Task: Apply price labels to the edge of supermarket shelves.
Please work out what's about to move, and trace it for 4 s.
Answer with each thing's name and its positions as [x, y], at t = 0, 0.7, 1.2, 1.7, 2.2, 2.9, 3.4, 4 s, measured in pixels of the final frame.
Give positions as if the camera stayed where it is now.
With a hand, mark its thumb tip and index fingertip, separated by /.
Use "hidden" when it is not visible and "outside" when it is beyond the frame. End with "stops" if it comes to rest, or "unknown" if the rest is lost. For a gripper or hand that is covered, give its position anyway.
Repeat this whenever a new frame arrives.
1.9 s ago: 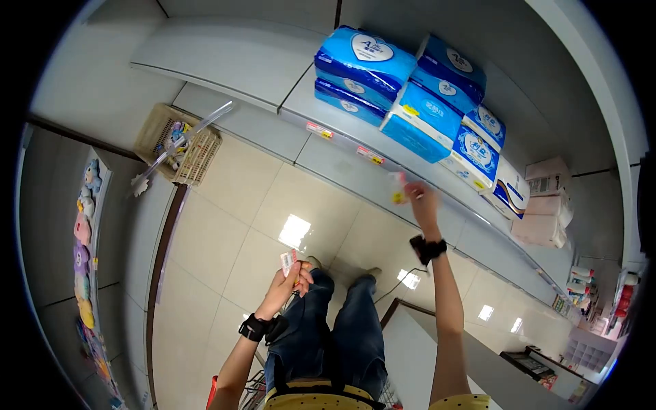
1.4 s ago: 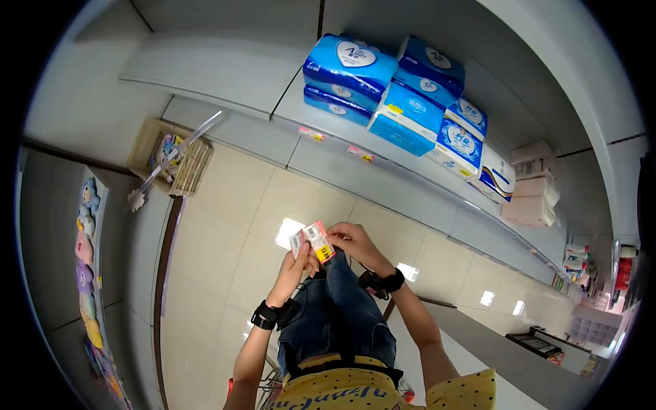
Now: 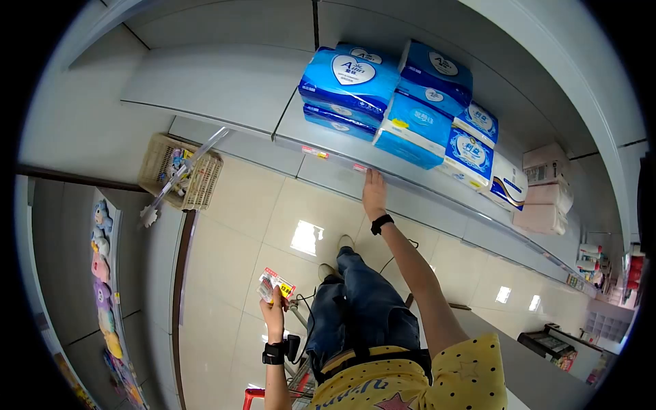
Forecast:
red and yellow price label: [279, 284] [285, 280] [293, 281] [339, 278] [452, 204] [457, 206] [444, 201] [444, 202]
red and yellow price label: [364, 169] [392, 180] stops
red and yellow price label: [266, 292] [271, 288] [280, 289] [324, 284] [327, 297] [368, 307] [368, 309] hidden
left hand: [276, 284]/[284, 295] [284, 281]/[290, 292] [293, 284]/[297, 294] [336, 282]/[335, 293] [339, 295]/[342, 298] [379, 303]/[384, 303] [379, 304]/[384, 305] [434, 291]/[440, 291]
right hand: [368, 181]/[369, 166] [397, 183]/[398, 180] [394, 182]/[396, 177] [346, 281]/[343, 276] [456, 201]/[457, 205] [459, 204]/[461, 204] [451, 202]/[450, 199] [438, 260]/[432, 254]

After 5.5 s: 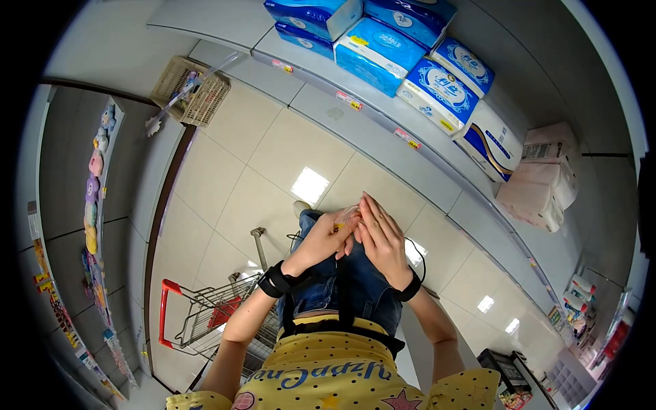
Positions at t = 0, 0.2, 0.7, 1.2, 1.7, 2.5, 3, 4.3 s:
red and yellow price label: [343, 219] [341, 209] [350, 220] [381, 203] [477, 179] [461, 178] [469, 195] hidden
red and yellow price label: hidden hidden hidden [350, 202] [339, 228] [332, 229] [345, 229] [322, 220]
left hand: [355, 212]/[363, 223] [357, 215]/[357, 231] [335, 197]/[361, 226] [350, 201]/[360, 232] [332, 208]/[351, 231] [322, 212]/[343, 232] [310, 211]/[335, 229] [307, 208]/[334, 231]
right hand: [362, 221]/[364, 197] [362, 222]/[362, 200] [357, 222]/[360, 213] [374, 214]/[374, 211] [477, 177]/[479, 177] [463, 178]/[464, 176] [457, 181]/[458, 172] [336, 223]/[329, 218]

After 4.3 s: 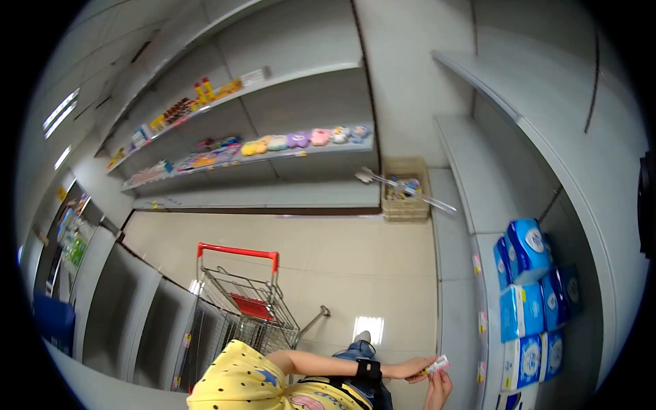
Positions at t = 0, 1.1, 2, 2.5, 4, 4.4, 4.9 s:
red and yellow price label: [435, 367] outside outside outside outside stops
right hand: [441, 375]/[437, 370] outside outside outside outside outside unknown

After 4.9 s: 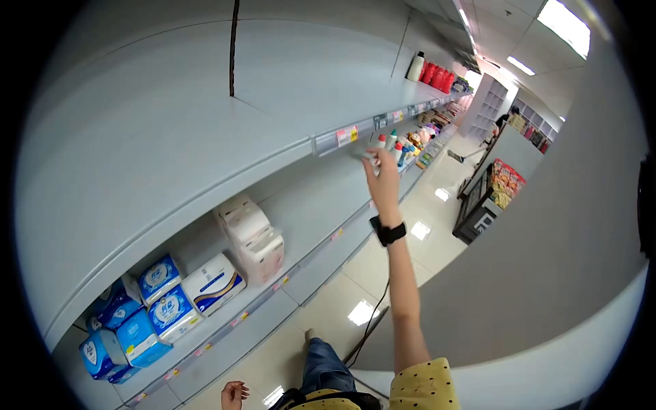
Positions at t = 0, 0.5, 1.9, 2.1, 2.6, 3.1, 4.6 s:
red and yellow price label: [346, 134] [346, 134] [353, 176] [361, 175] [386, 161] [388, 154] [417, 139]
red and yellow price label: hidden hidden [397, 113] [397, 113] [397, 114] [412, 127] [420, 136]
red and yellow price label: hidden hidden hidden hidden [421, 101] [421, 101] [431, 92]
left hand: [239, 386]/[242, 383] [259, 306]/[264, 308] [359, 167]/[364, 169] [367, 167]/[369, 171] [390, 153]/[393, 158] [393, 148]/[394, 150] [421, 134]/[419, 134]
right hand: [365, 159]/[369, 149] [351, 136]/[350, 122] [393, 128]/[395, 120] [401, 116]/[401, 107] [403, 115]/[400, 109] [414, 124]/[413, 124] [431, 98]/[431, 97]

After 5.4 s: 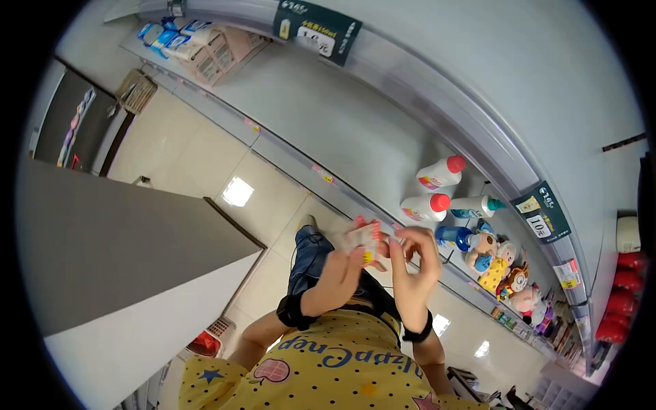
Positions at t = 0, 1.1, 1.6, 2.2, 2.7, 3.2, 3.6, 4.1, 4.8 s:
red and yellow price label: [354, 242] [186, 226] [187, 224] [201, 208] [183, 226] [178, 242] stops
red and yellow price label: [367, 242] [193, 226] [191, 225] hidden hidden hidden hidden hidden hidden
red and yellow price label: [323, 174] [310, 167] [311, 162] [196, 204] hidden hidden hidden hidden hidden
left hand: [357, 245]/[377, 236] [190, 228]/[208, 225] [189, 226]/[208, 225] [201, 212]/[215, 213] [181, 225]/[195, 223] [175, 240]/[188, 238] stops
right hand: [392, 234]/[398, 229] [315, 175]/[319, 169] [319, 168]/[318, 168] [217, 201]/[218, 200] [244, 132]/[240, 128] [242, 119]/[241, 116] [245, 119]/[247, 118] stops

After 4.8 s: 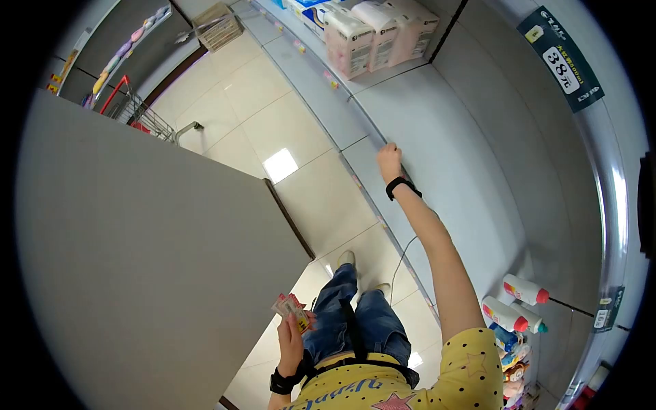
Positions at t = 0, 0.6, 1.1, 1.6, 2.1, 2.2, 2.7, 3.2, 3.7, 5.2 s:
red and yellow price label: [289, 311] [305, 310] [442, 329] [481, 388] [473, 406] [476, 406] hidden hidden hidden hidden
red and yellow price label: hidden [412, 175] [442, 357] [470, 399] outside outside hidden hidden hidden hidden
red and yellow price label: hidden hidden [562, 398] [562, 398] [562, 395] [563, 394] [470, 400] [469, 396] outside outside
left hand: [290, 311]/[304, 305] [306, 311]/[321, 306] [439, 342]/[437, 339] [477, 395]/[475, 394] outside/[471, 406] outside/[472, 407] outside/[476, 402] [473, 408]/[479, 395] outside outside
right hand: [386, 151]/[388, 152] [411, 174]/[409, 171] [461, 357]/[461, 354] unknown

